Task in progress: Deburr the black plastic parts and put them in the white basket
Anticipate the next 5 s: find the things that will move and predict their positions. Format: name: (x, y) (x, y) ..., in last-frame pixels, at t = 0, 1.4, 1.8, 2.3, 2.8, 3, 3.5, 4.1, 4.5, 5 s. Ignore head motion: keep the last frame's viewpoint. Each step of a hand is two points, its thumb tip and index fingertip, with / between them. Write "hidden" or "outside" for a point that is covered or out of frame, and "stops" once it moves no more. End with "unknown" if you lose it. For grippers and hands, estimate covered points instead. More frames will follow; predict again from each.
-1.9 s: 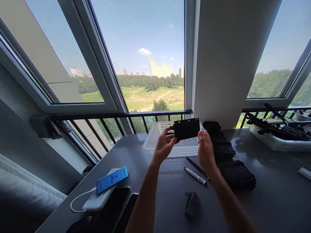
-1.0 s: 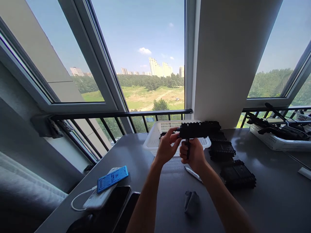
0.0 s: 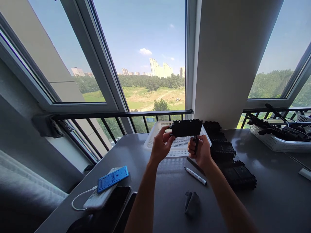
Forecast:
black rectangular plastic part: (187, 128) (182, 133) (189, 148) (189, 163) (185, 167) (180, 165) (180, 164) (179, 164) (180, 166) (181, 168)
metal file with yellow-black handle: (201, 170) (201, 170) (201, 170) (201, 170) (201, 170) (209, 173) (208, 173) (209, 173) (209, 170) (205, 169)
blue lighter: (196, 146) (174, 186) (178, 186) stops
left hand: (176, 137)/(172, 128) (171, 137)/(168, 134) (175, 148)/(178, 147) (171, 160)/(171, 155) (181, 166)/(176, 158) (178, 164)/(173, 159) stops
right hand: (197, 137)/(196, 144) (174, 190)/(172, 186) (207, 158)/(196, 158) (200, 160)/(197, 160) (199, 162)/(195, 164) (206, 167)/(204, 167) (206, 173)/(206, 174) (205, 168)/(206, 174) (209, 168)/(208, 173) (205, 169)/(206, 176)

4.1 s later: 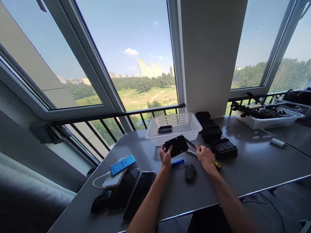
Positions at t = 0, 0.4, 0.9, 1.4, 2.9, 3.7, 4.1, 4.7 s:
metal file with yellow-black handle: (203, 153) (202, 151) (199, 151) (192, 143) (195, 147) stops
right hand: (197, 147)/(199, 152) (200, 145)/(200, 151) (197, 146)/(198, 152) (189, 141)/(192, 147) (190, 144)/(194, 150) stops

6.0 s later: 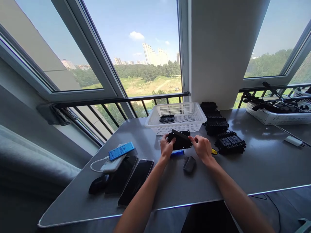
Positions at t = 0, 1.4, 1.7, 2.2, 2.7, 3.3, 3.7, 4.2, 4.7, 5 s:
metal file with yellow-black handle: (193, 141) (197, 137) (197, 137) (198, 135) (202, 134) (197, 136) (194, 139) (188, 143) (188, 143) (191, 142)
left hand: (176, 138)/(172, 135) (181, 139)/(176, 134) (182, 138)/(177, 133) (172, 133)/(174, 130) (179, 137)/(179, 135) (182, 138)/(182, 137) (177, 136)/(173, 133) stops
right hand: (190, 137)/(194, 143) (190, 136)/(192, 133) (190, 136)/(190, 134) (191, 135)/(192, 132) (195, 133)/(194, 132) (194, 132)/(191, 135) (191, 133)/(190, 139) (183, 142)/(185, 147) (183, 141)/(185, 147) (184, 140)/(185, 145)

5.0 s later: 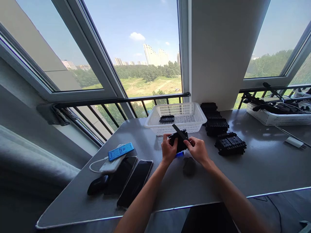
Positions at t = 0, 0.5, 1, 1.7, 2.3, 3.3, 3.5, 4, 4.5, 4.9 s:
black rectangular plastic part: (178, 141) (178, 141) (177, 141) (174, 140) (185, 141) (180, 138) (178, 137) stops
metal file with yellow-black handle: (190, 142) (190, 142) (193, 141) (189, 142) (201, 136) (191, 142) (195, 140) (195, 140) (196, 141) (198, 140)
left hand: (178, 139)/(172, 136) (177, 138)/(172, 136) (176, 138)/(171, 136) (170, 135)/(164, 134) (182, 141)/(180, 136) (177, 138)/(173, 134) (176, 137)/(172, 133) (177, 138)/(174, 134) (176, 137)/(172, 133) (175, 137)/(171, 132)
right hand: (184, 141)/(185, 146) (184, 141)/(185, 145) (188, 139)/(188, 141) (184, 141)/(186, 144) (195, 133)/(194, 134) (188, 138)/(194, 143) (190, 137)/(196, 143) (191, 137)/(197, 142) stops

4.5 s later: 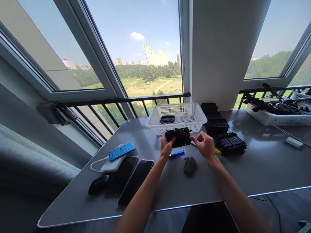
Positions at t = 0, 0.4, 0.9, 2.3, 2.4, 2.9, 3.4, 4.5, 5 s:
black rectangular plastic part: (178, 137) (177, 137) (178, 138) (183, 143) (183, 143) (179, 137) (187, 138) (181, 142) (181, 141)
metal file with yellow-black handle: (196, 140) (198, 140) (200, 138) (199, 136) (199, 136) (200, 139) (205, 138) (190, 143) (190, 143)
left hand: (176, 137)/(173, 133) (175, 137)/(172, 132) (176, 137)/(172, 133) (182, 138)/(176, 135) (181, 137)/(176, 135) (170, 134)/(171, 133) (179, 140)/(177, 133) stops
right hand: (191, 137)/(197, 142) (192, 136)/(199, 142) (194, 134)/(201, 141) (192, 136)/(193, 136) (192, 136)/(193, 136) (191, 136)/(192, 134) (196, 132)/(197, 133) (186, 140)/(188, 147) (187, 139)/(188, 146)

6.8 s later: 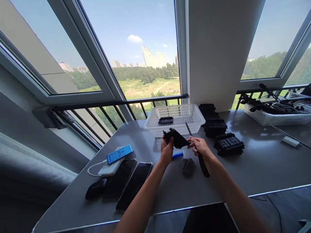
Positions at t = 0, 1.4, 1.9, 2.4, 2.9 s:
metal file with yellow-black handle: (196, 147) (200, 139) (196, 139) (190, 144) (190, 147)
left hand: (173, 136)/(170, 134) (175, 136)/(175, 135) (168, 135)/(167, 133) (167, 136)/(165, 132) (165, 136)/(168, 133)
right hand: (189, 136)/(188, 142) (194, 133)/(195, 136) (197, 133)/(194, 142) (186, 142)/(192, 151) (183, 144)/(187, 151)

